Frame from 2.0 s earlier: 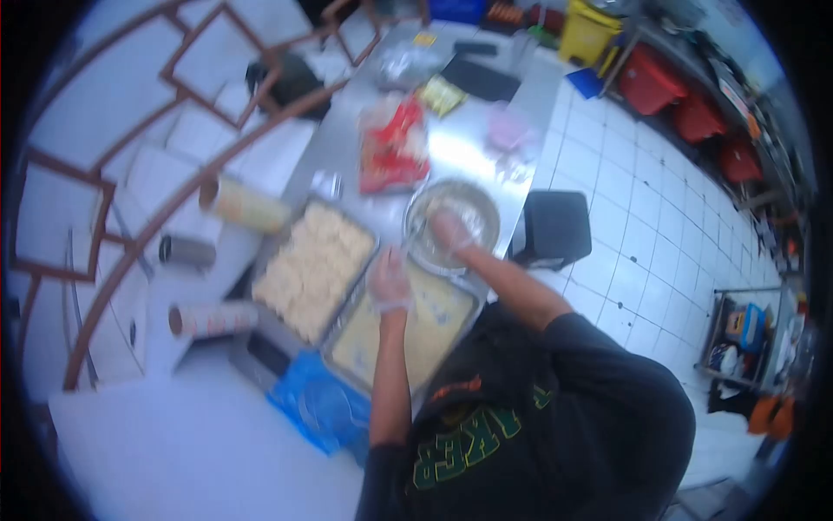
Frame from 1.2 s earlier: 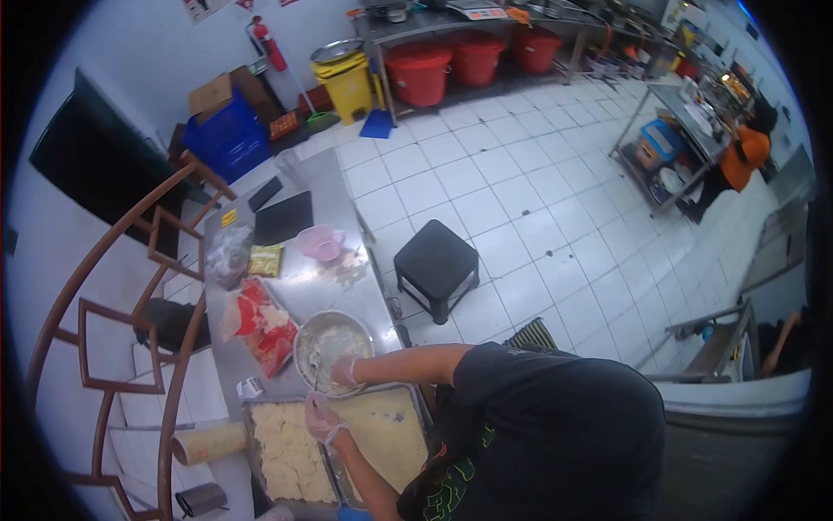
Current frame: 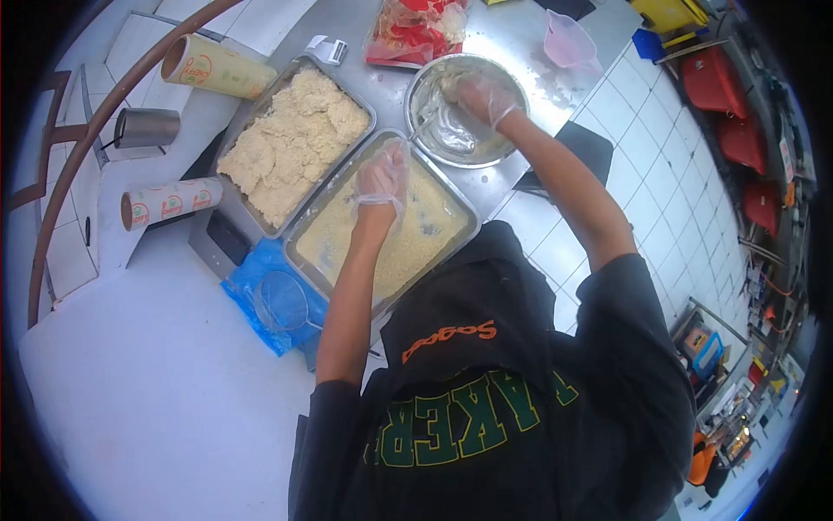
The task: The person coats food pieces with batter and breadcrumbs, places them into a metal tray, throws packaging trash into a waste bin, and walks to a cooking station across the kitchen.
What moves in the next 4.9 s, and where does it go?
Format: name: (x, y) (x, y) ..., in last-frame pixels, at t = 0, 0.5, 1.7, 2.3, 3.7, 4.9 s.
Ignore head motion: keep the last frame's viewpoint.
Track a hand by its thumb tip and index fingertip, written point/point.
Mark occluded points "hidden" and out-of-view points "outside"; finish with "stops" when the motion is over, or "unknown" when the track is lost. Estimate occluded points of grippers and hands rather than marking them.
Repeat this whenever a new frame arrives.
chicken piece: (454, 89) (465, 129) (463, 108) (463, 105) (458, 108) (450, 117)
metal spoon with dark handle: (416, 133) (407, 132) (406, 122) (404, 121) (401, 126) (391, 130)
left hand: (402, 150)/(399, 141) (406, 139)/(403, 142) (393, 131)/(388, 139) (391, 129)/(389, 141) (384, 140)/(380, 142) (357, 251)/(355, 247)
right hand: (461, 94)/(461, 90) (472, 139)/(476, 138) (477, 79)/(480, 75) (478, 91)/(473, 86) (461, 95)/(465, 95) (472, 103)/(470, 98)

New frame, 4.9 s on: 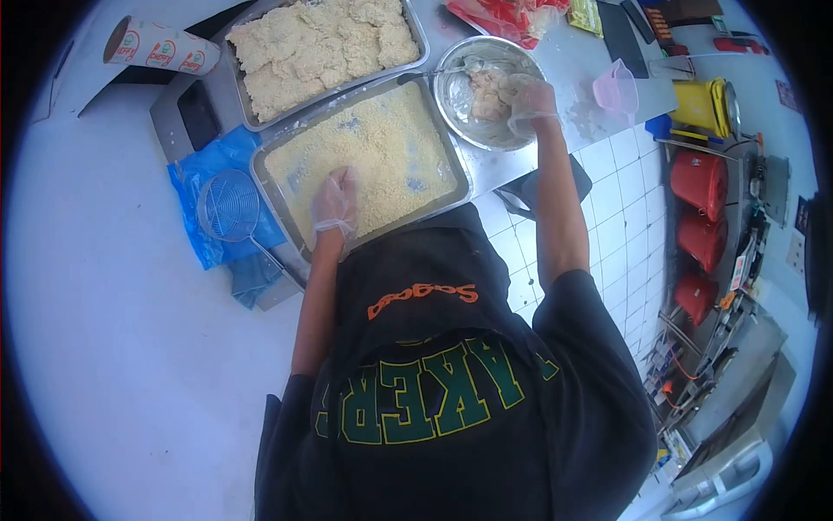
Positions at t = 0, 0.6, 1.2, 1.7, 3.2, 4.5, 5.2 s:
chicken piece: (489, 94) (491, 93) (485, 100) (522, 105) (379, 162) stops
left hand: (351, 177)/(347, 172) (353, 166)/(349, 166) (326, 189)/(323, 186) (302, 216)/(302, 211) (352, 188)/(333, 156) (379, 223)/(361, 223) (420, 198)/(436, 189)
right hand: (516, 93)/(515, 88) (511, 84)/(510, 76) (489, 91)/(490, 80) (540, 110)/(531, 95) (501, 149)/(504, 138) (542, 146)/(542, 140) (553, 149)/(555, 145)

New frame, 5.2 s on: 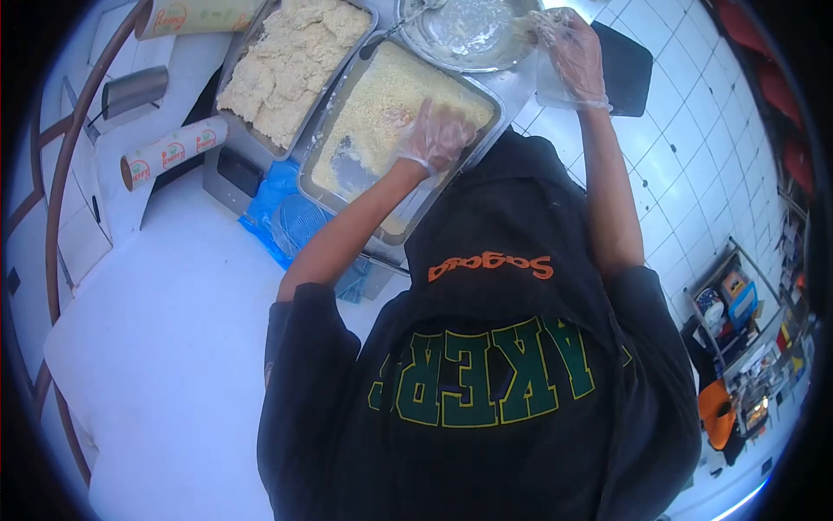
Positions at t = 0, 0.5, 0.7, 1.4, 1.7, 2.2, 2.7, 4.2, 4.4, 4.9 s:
left hand: (455, 142)/(469, 125) (435, 138)/(436, 125) (423, 83)/(413, 62) (451, 154)/(460, 139) (419, 103)/(419, 84) (365, 105)/(360, 96) (397, 83)/(385, 74) (420, 126)/(418, 126) (415, 130)/(417, 132) (404, 115)/(409, 113)
right hand: (538, 24)/(542, 19) (526, 16)/(534, 14) (526, 32)/(529, 23) (528, 31)/(532, 23) (529, 32)/(534, 23) (524, 27)/(530, 22) (510, 18)/(512, 9) (474, 9)/(462, 13) (477, 12)/(467, 17) (487, 17)/(474, 21)

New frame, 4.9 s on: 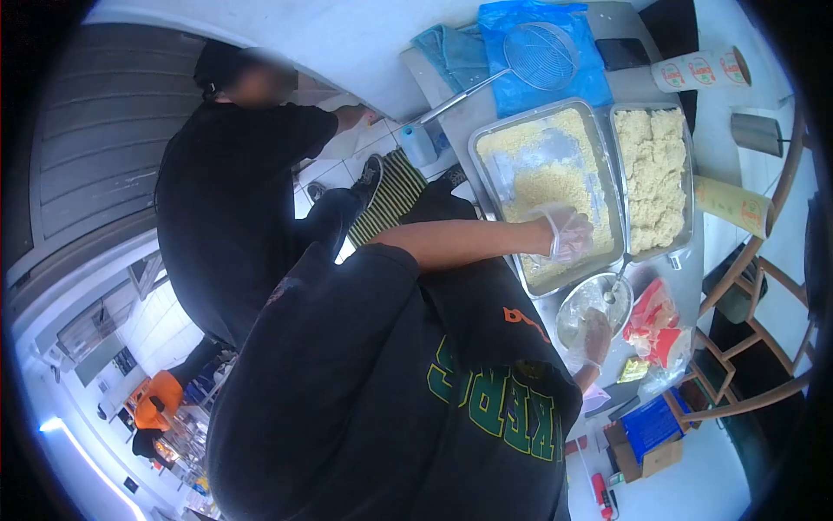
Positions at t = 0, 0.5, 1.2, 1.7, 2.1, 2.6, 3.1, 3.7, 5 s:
left hand: (579, 245)/(575, 245) (583, 243)/(579, 234) (588, 181)/(596, 172) (586, 254)/(604, 238) (583, 167)/(591, 149) (567, 207)/(582, 189) (581, 265)/(604, 251) (541, 228)/(551, 232) (550, 274)/(556, 271)
right hand: (586, 324)/(588, 313) (586, 322)/(592, 314) (589, 329)/(594, 316) (595, 325)/(603, 319) (588, 327)/(598, 321) (587, 322)/(596, 314) (593, 324)/(602, 317) (594, 322)/(600, 314) (599, 326)/(610, 318)

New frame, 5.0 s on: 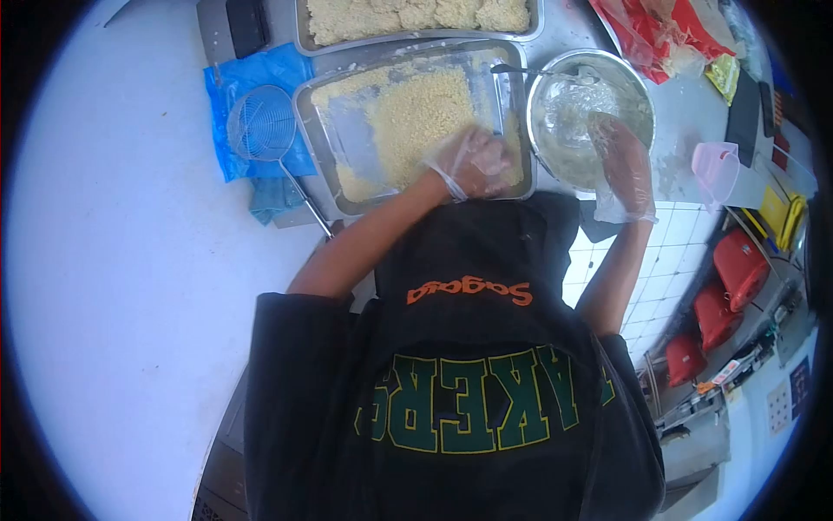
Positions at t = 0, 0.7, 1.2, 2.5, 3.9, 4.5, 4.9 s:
left hand: (501, 174)/(501, 163) (501, 157)/(510, 127) (464, 102)/(452, 65) (467, 107)/(460, 89) (456, 116)/(438, 85) (453, 124)/(449, 108) (413, 147)/(420, 131)

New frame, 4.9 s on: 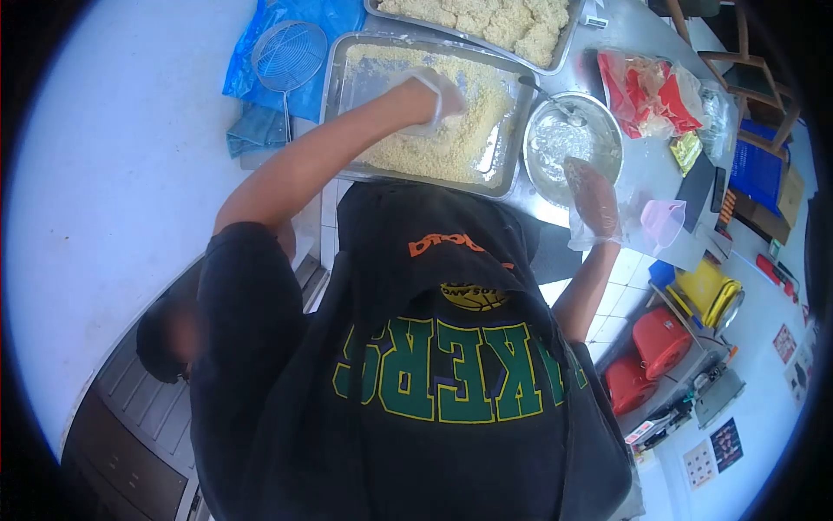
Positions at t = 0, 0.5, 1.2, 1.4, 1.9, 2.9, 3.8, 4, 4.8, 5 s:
chicken piece: (440, 117) (396, 107) (396, 107) (396, 107) (398, 108) (400, 110) (405, 115) (408, 111) (403, 117) (403, 117)
left hand: (430, 116)/(440, 106) (393, 146)/(403, 133) (500, 124)/(497, 123) (489, 109)/(477, 114) (437, 73)/(435, 75) (463, 116)/(462, 110) (445, 138)/(444, 123) (467, 140)/(460, 126) (498, 173)/(496, 164) (501, 155)/(493, 149)

